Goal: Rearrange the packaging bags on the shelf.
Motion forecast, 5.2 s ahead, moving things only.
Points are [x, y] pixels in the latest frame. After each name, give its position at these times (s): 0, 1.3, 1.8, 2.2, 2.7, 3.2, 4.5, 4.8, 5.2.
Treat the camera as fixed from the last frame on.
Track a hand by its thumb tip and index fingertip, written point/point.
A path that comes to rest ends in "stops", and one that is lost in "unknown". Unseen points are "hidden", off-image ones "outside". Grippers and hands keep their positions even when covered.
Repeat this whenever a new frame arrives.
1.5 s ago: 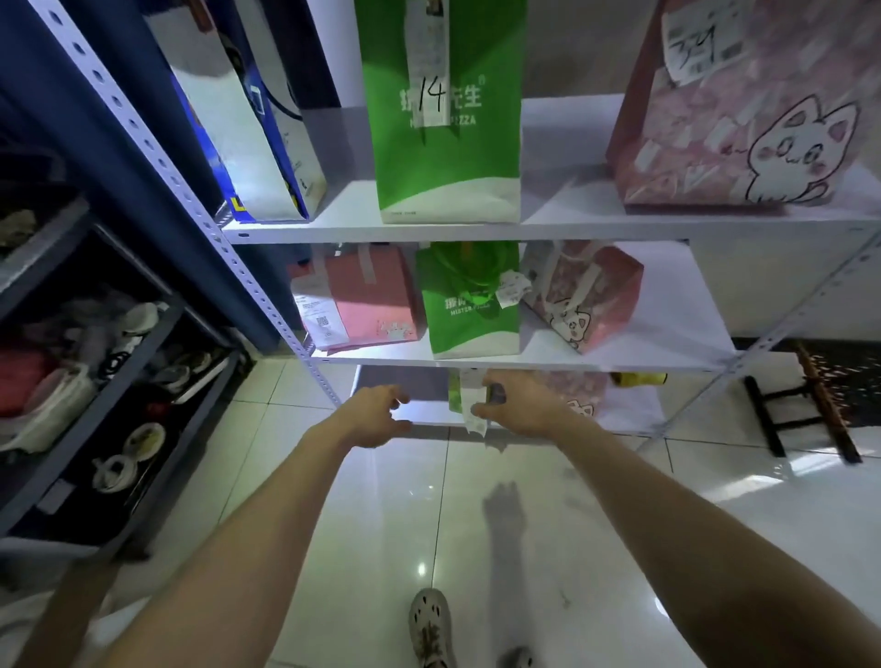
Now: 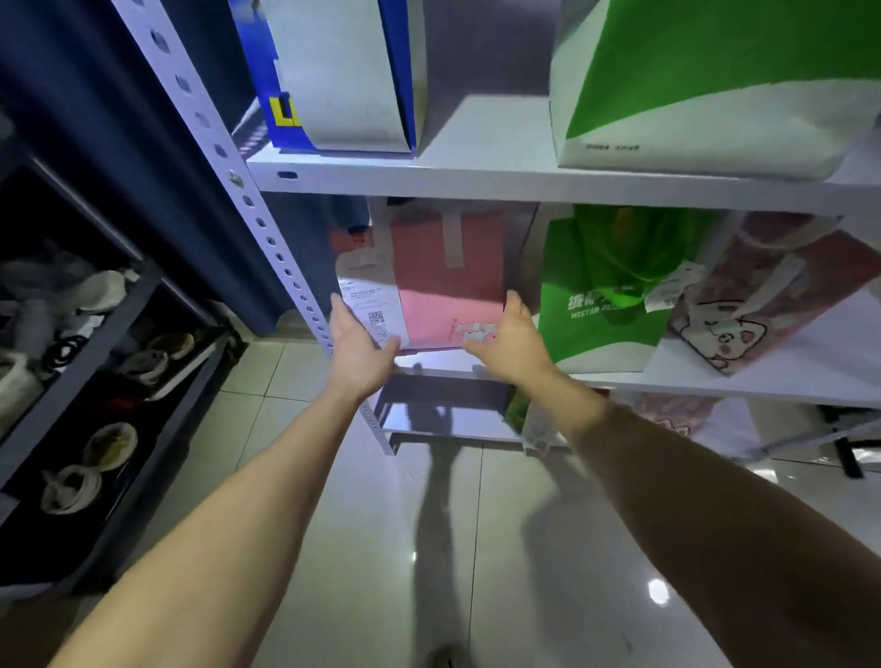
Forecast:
plain pink bag with receipt: [420, 282] outside outside outside outside outside outside stops
small green Mister Pizza bag: [615, 292] [615, 292] [615, 292] [615, 292] [615, 292] [615, 292] [622, 292] [595, 304] [561, 409]
left hand: [393, 340]/[341, 299] [663, 552]/[657, 533] outside/[880, 418] [834, 404]/[817, 354] [795, 402]/[792, 359] [814, 388]/[810, 345] [543, 332]/[517, 315] [516, 341]/[511, 338] [461, 436]/[458, 440]
right hand: [466, 343]/[510, 301] [848, 610]/outside outside outside outside outside [631, 346]/[654, 327] [617, 350]/[611, 352] [586, 441]/[598, 457]

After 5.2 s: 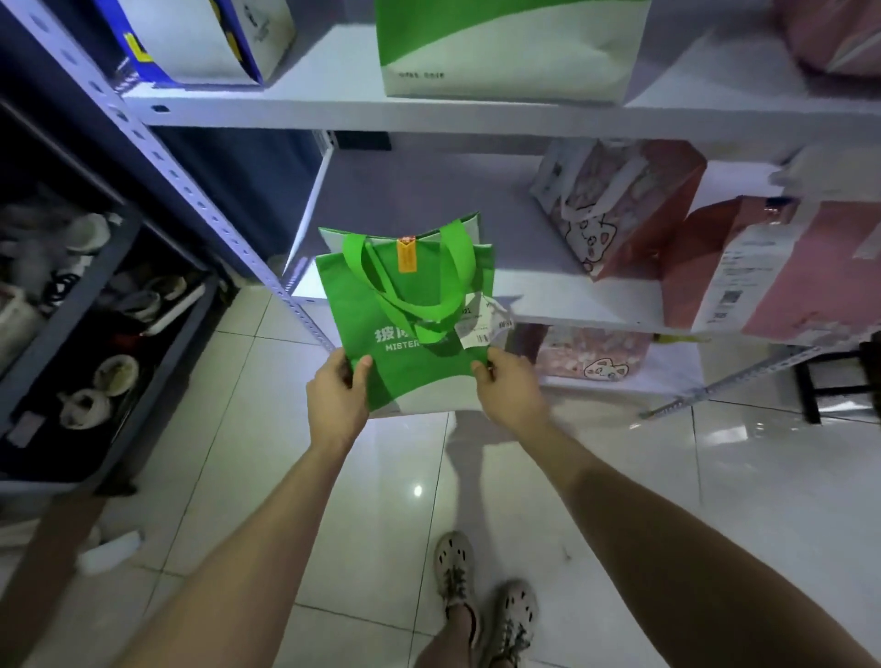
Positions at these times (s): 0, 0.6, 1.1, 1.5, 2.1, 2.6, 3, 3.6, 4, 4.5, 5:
small green Mister Pizza bag: [409, 324] [395, 400] [392, 347] [403, 334] [415, 366] stops
pink cat bag with long receipt: [615, 207] [615, 207] [615, 207] [615, 207] [615, 207] [615, 197] [587, 183] [530, 193] [480, 183] [340, 184] [335, 184]
left hand: [365, 358]/[365, 362] [362, 442]/[364, 420] [365, 379]/[368, 358] [374, 355]/[373, 340] [448, 372]/[450, 369] [509, 311]/[510, 307] [475, 276]/[479, 271] [481, 278]/[459, 246] [439, 278]/[420, 252] [316, 282]/[280, 253] [315, 297]/[274, 270]
right hand: [479, 365]/[486, 378] [453, 427]/[438, 417] [438, 370]/[430, 372] [440, 355]/[439, 340] [488, 363]/[486, 355] [587, 263]/[617, 256] [610, 248]/[607, 254] [558, 275]/[582, 251] [517, 274]/[539, 251] [397, 277]/[411, 254] [389, 283]/[404, 254]

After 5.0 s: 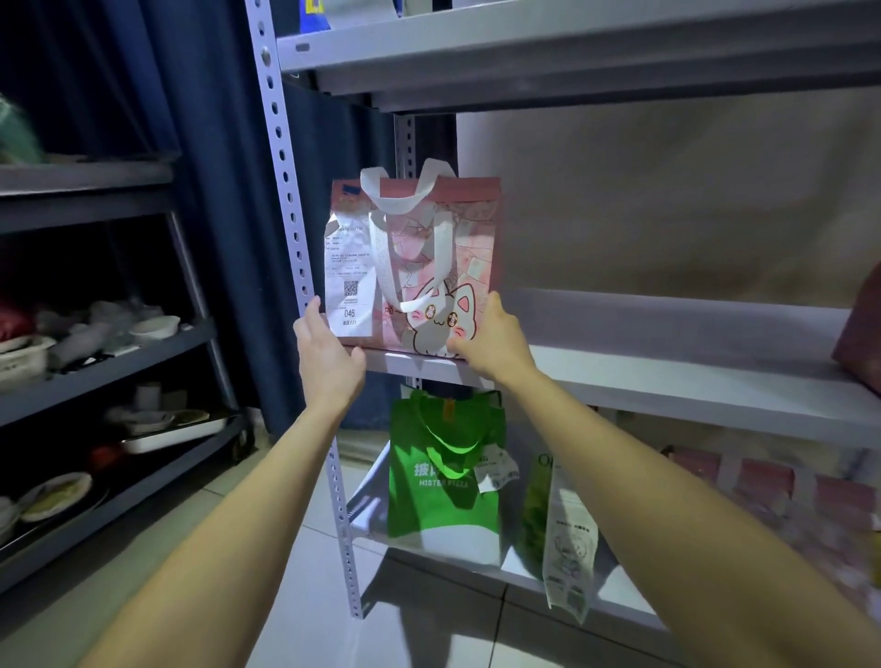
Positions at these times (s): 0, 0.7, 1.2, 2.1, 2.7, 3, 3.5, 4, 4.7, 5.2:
narrow green bag with long receipt: [562, 523] [562, 523] [562, 523] [562, 523] [583, 491] [582, 494] [576, 544] [581, 557] [664, 264] [608, 252]
left hand: [354, 352]/[322, 302] [491, 418]/[497, 409] [618, 520]/[622, 511] [540, 522]/[539, 497] [543, 528]/[533, 486] [544, 523]/[546, 504] [534, 528]/[538, 513] [526, 509]/[532, 488] [617, 326]/[613, 278] [570, 354]/[564, 306]
right hand: [452, 343]/[477, 311] [571, 414]/[567, 414] [719, 578]/[716, 582] [597, 538]/[611, 511] [612, 523]/[607, 518] [600, 530]/[609, 513] [601, 557]/[602, 535] [610, 554]/[592, 515] [689, 315]/[700, 289] [610, 350]/[634, 312]

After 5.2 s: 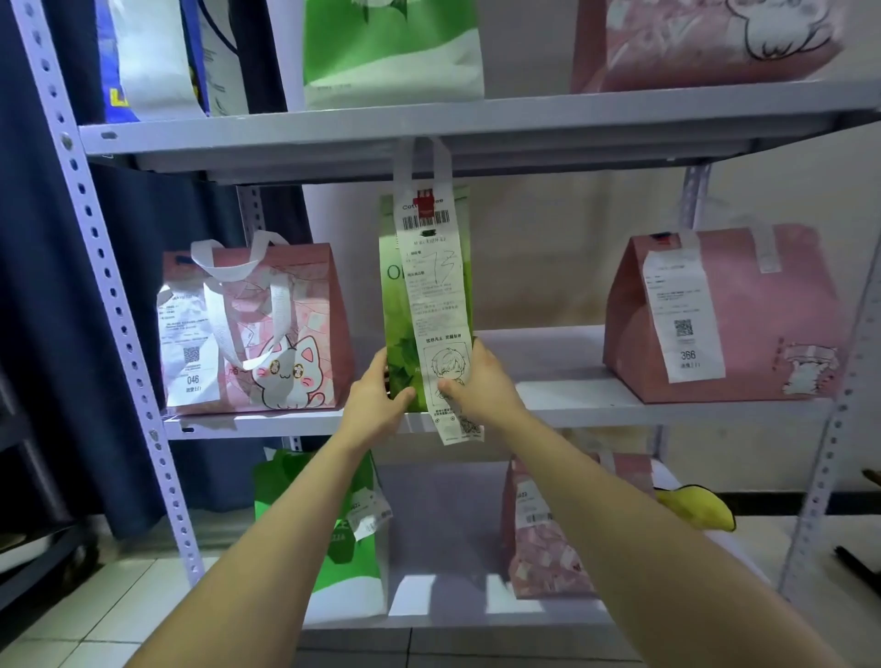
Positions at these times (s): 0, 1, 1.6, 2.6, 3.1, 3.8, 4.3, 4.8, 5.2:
plain pink bag with receipt: [730, 317] [730, 317] [652, 316] [623, 316] stops
small green Mister Pizza bag: [341, 537] [341, 537] [341, 537] [341, 537] [341, 537] [355, 510] [429, 487] [436, 482] [436, 482]
narrow green bag with long receipt: [428, 299] [432, 370] stops
pink cat bag with short label: [557, 537] [557, 537] [557, 537] [557, 537] [557, 537] [557, 537] [557, 537] [579, 521] [585, 543]
left hand: [411, 389]/[402, 348] [520, 350]/[525, 333] [638, 362]/[617, 353] [529, 412]/[521, 383] [398, 564]/[397, 546] [322, 580]/[309, 546] [403, 549]/[389, 523] [521, 549]/[513, 530] [521, 558]/[518, 545]
right hand: [441, 380]/[456, 345] [610, 352]/[607, 345] [735, 365]/[822, 336] [695, 388]/[746, 374] [481, 551]/[489, 549] [412, 538]/[412, 544] [467, 551]/[484, 544] [617, 545]/[643, 545] [634, 574]/[663, 569]

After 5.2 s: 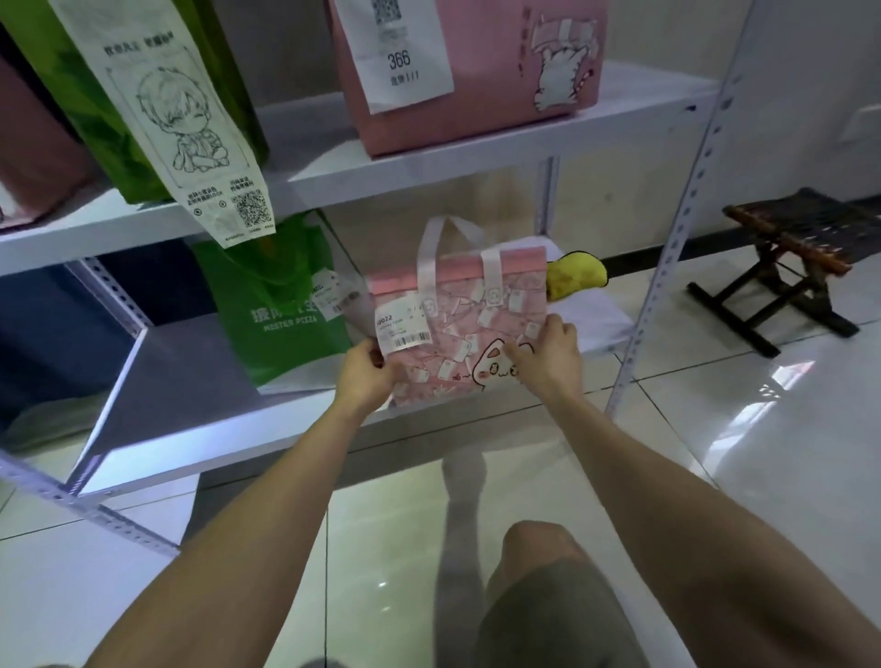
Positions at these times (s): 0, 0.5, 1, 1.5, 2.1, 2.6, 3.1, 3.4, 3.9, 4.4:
small green Mister Pizza bag: [279, 306] [279, 306] [279, 306] [279, 306] [279, 306] [279, 306] [301, 295] [325, 304] [366, 314] [381, 316]
pink cat bag with short label: [461, 326] [405, 384] [225, 421] [132, 388] [191, 378] [169, 385] [145, 391] stops
left hand: [397, 357]/[395, 346] [324, 418]/[333, 384] [125, 473]/[139, 439] [69, 454]/[44, 426] [121, 444]/[101, 400] [83, 438]/[29, 404] [245, 413]/[256, 395] [279, 413]/[285, 400] [361, 401]/[332, 368] [369, 408]/[351, 373]
right hand: [509, 343]/[537, 332] [467, 399]/[491, 389] [281, 425]/[309, 411] [199, 396]/[216, 383] [259, 407]/[261, 381] [257, 410]/[276, 379] [329, 350]/[358, 338] [391, 352]/[392, 357] [413, 359]/[425, 342] [436, 374]/[447, 346]

